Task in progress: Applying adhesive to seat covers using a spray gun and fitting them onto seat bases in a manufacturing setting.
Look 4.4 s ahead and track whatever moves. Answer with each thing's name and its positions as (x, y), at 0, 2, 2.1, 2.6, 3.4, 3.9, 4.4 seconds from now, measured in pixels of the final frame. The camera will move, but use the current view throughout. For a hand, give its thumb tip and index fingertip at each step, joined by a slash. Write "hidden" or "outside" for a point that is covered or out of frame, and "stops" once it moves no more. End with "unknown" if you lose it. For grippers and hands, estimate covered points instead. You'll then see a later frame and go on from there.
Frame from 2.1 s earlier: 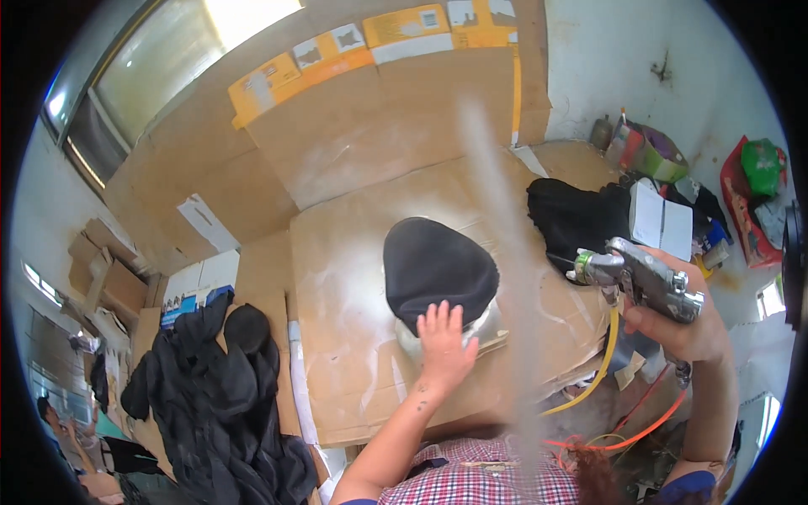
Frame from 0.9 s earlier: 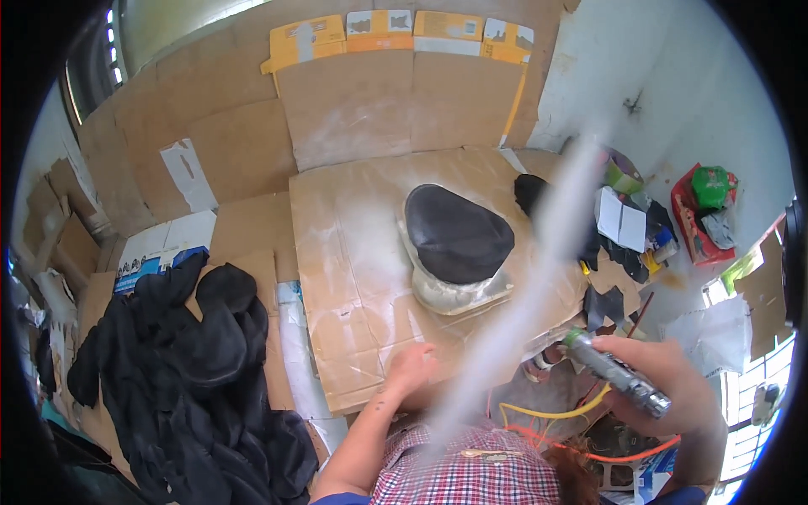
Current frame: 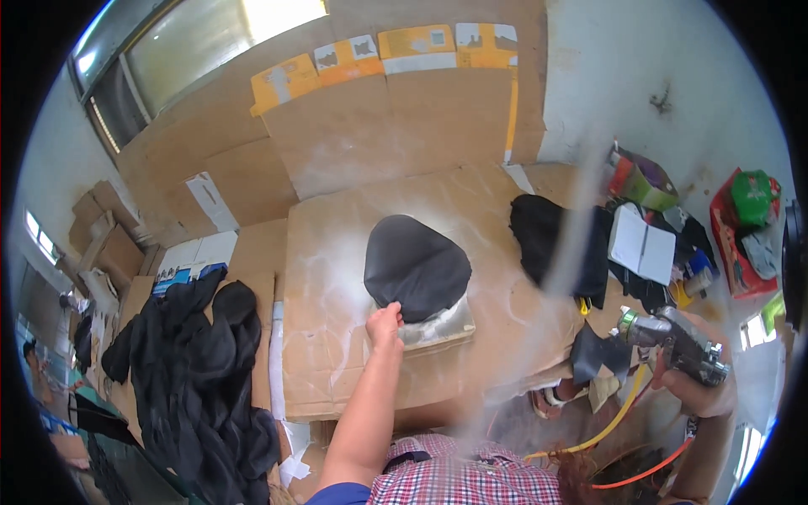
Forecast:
metal spray gun: (675, 341) (650, 278) (630, 296) (492, 320) (501, 383) (546, 491) (573, 476)
black seat cover: (415, 268) (414, 265) (401, 272) (231, 346) (191, 415) stops
left hand: (398, 304)/(396, 309) (404, 314)/(401, 317) (391, 319)/(388, 319) (202, 335)/(208, 323) (187, 420)/(186, 430) (353, 295)/(352, 286) (325, 316)/(323, 308)
right hand: (662, 389)/(662, 327) (646, 317)/(634, 264) (629, 335)/(614, 277) (501, 353)/(483, 306) (490, 418)/(494, 364) outside/(551, 469) (551, 501)/(575, 456)

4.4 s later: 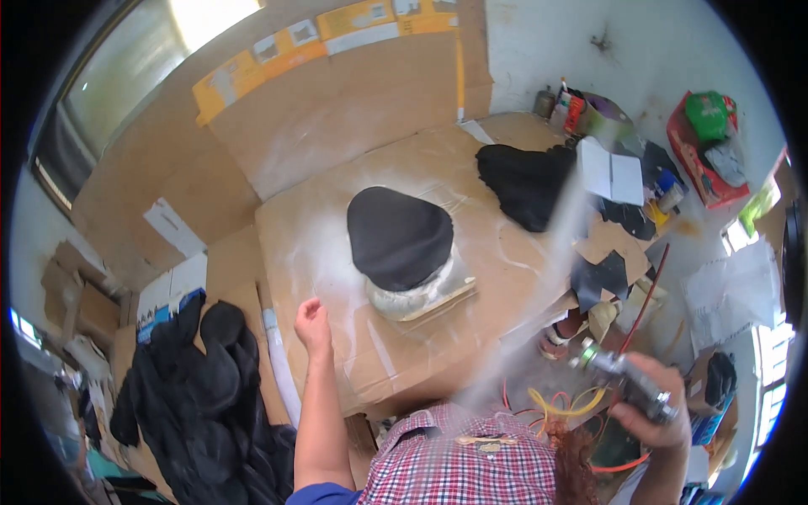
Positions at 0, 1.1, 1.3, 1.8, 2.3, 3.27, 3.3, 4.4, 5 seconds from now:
metal spray gun: (629, 383) (650, 208) (644, 193) (592, 170) (543, 313) (506, 443) (524, 434) (648, 207) (647, 231)
black seat cover: (398, 237) (406, 224) (408, 222) (407, 217) (364, 232) (323, 260) (323, 260) (403, 231) (397, 236)
left hand: (321, 308)/(317, 300) (438, 252)/(437, 236) (440, 255)/(438, 235) (440, 287)/(416, 260) (473, 262)/(450, 235) (401, 384)/(407, 371) (392, 383)/(396, 372) (395, 280)/(393, 283) (383, 313)/(379, 312)
right hand: (617, 414)/(623, 363) (656, 232)/(637, 196) (651, 219)/(630, 181) (598, 201)/(574, 164) (554, 373)/(516, 282) (506, 475)/(490, 415) (521, 469)/(505, 409) (657, 246)/(631, 202) (658, 260)/(631, 217)

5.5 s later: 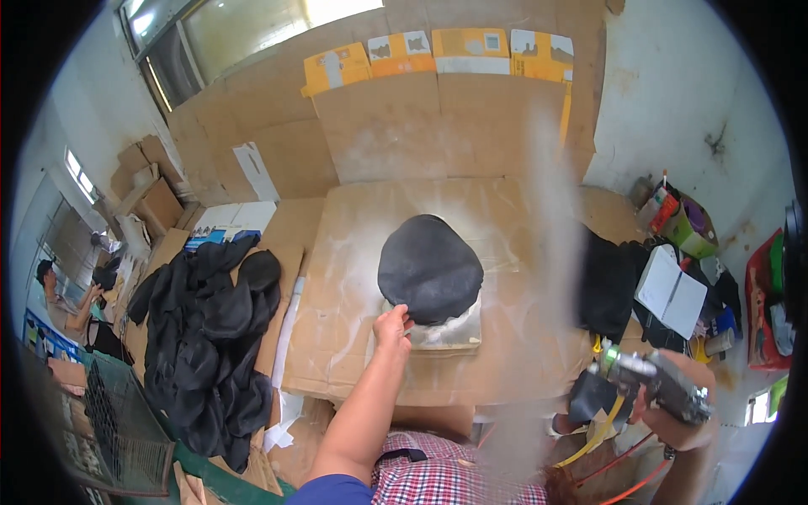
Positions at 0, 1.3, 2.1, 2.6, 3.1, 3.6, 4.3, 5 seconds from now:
metal spray gun: (656, 381) (389, 340) outside outside (637, 445) (678, 349) (593, 288) (278, 393)
black seat cover: (429, 269) (205, 322) hidden hidden hidden hidden hidden hidden
left hand: (406, 303)/(402, 308) (177, 340)/(183, 339) (335, 283)/(331, 272) (332, 299)/(332, 292) (399, 282)/(403, 270) (447, 305)/(454, 289) (459, 326)/(448, 292) (497, 327)/(495, 291)
right hand: (645, 416)/(651, 359) (379, 371)/(390, 326) outside/(473, 484) outside/(537, 492) (617, 471)/(637, 424) (672, 377)/(672, 329) (586, 330)/(578, 272) (265, 436)/(278, 371)

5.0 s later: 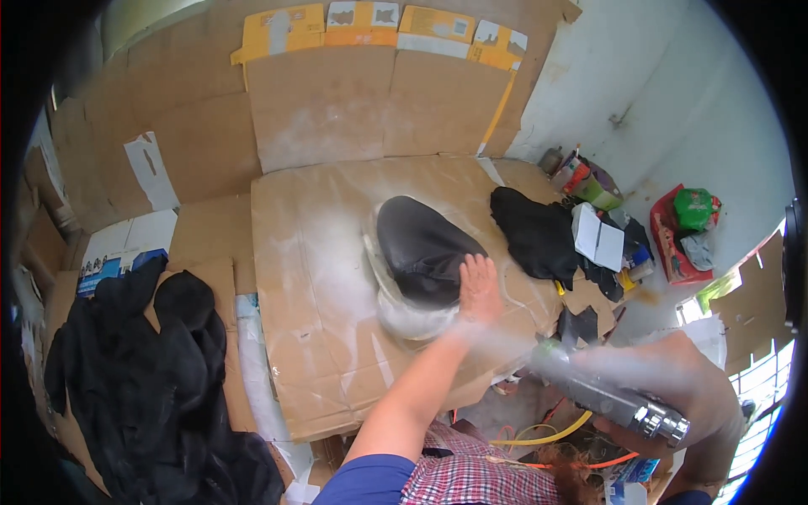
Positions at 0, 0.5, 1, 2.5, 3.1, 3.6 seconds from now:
metal spray gun: (612, 398) (652, 427) (657, 390) (656, 259) (654, 254) (663, 281)
black seat cover: (427, 250) (447, 249) (447, 249) (447, 249) (435, 250) (426, 252)
left hand: (508, 292)/(503, 260) (435, 370)/(435, 359) (353, 308)/(352, 303) (401, 305)/(396, 312) (379, 270)/(371, 280) (384, 283)/(379, 300)
right hand: (613, 445)/(598, 382) (638, 452)/(641, 405) (658, 406)/(655, 371) (662, 282)/(652, 250) (658, 277)/(646, 244) (666, 299)/(660, 267)

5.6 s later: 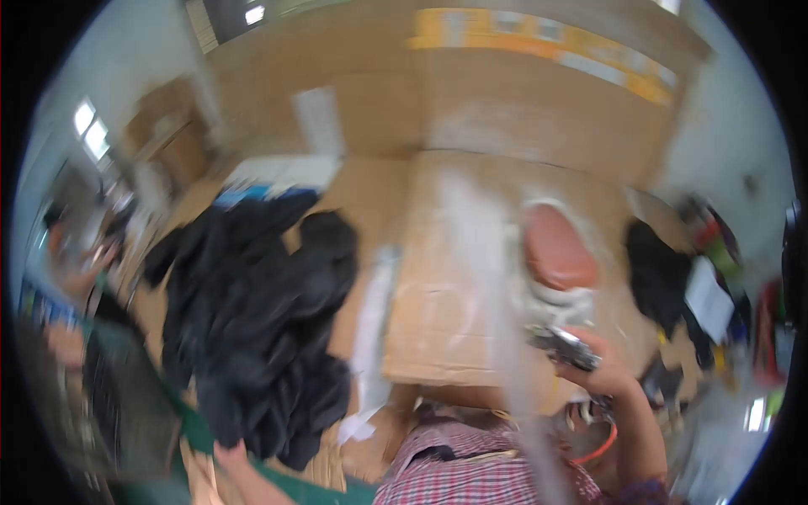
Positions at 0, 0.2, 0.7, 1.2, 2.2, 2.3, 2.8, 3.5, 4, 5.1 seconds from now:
metal spray gun: (566, 346) (612, 354) (635, 334) stops
black seat cover: hidden hidden hidden hidden hidden hidden (720, 479) (643, 321) hidden (231, 263)
black seat cover: hidden hidden hidden hidden hidden hidden hidden (476, 457) (424, 412) outside
left hand: (234, 433)/(224, 425) (234, 399)/(237, 398) (361, 336)/(371, 343) (597, 316)/(595, 315) (682, 441)/(686, 433) (685, 445)/(689, 438) (698, 459)/(695, 461) (483, 451)/(488, 437) (388, 421)/(397, 406) outside
right hand: (557, 372)/(556, 337) (604, 361)/(607, 334) (619, 370)/(631, 357) outside unknown

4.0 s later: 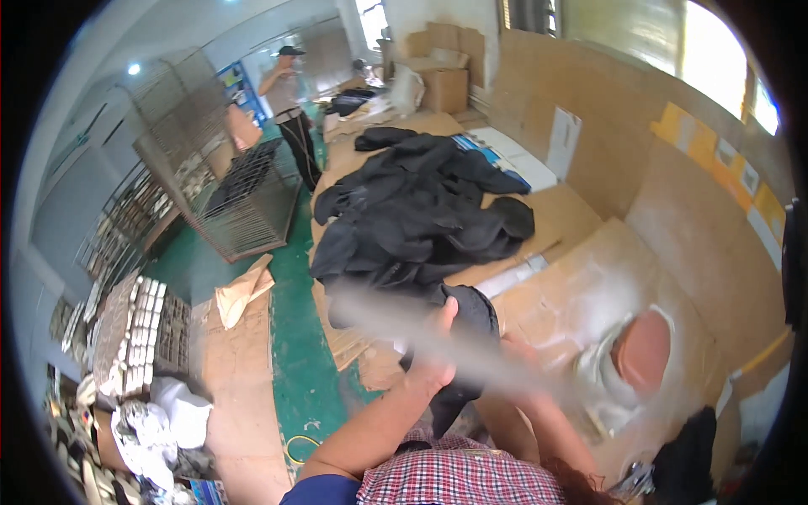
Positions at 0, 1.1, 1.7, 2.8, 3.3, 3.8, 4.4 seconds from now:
black seat cover: (462, 347) (255, 269) (274, 253) (326, 230) hidden hidden hidden
left hand: (447, 301)/(460, 303) (225, 257)/(240, 252) (242, 248)/(253, 240) (276, 255)/(283, 252) (379, 215)/(379, 212) (596, 355)/(595, 348) (648, 448)/(646, 444)
right hand: (484, 362)/(495, 353) (442, 131)/(434, 132) (368, 175)/(360, 172) (390, 176)/(379, 165) (520, 267)/(521, 260) (641, 492)/(645, 494) (667, 500)/outside

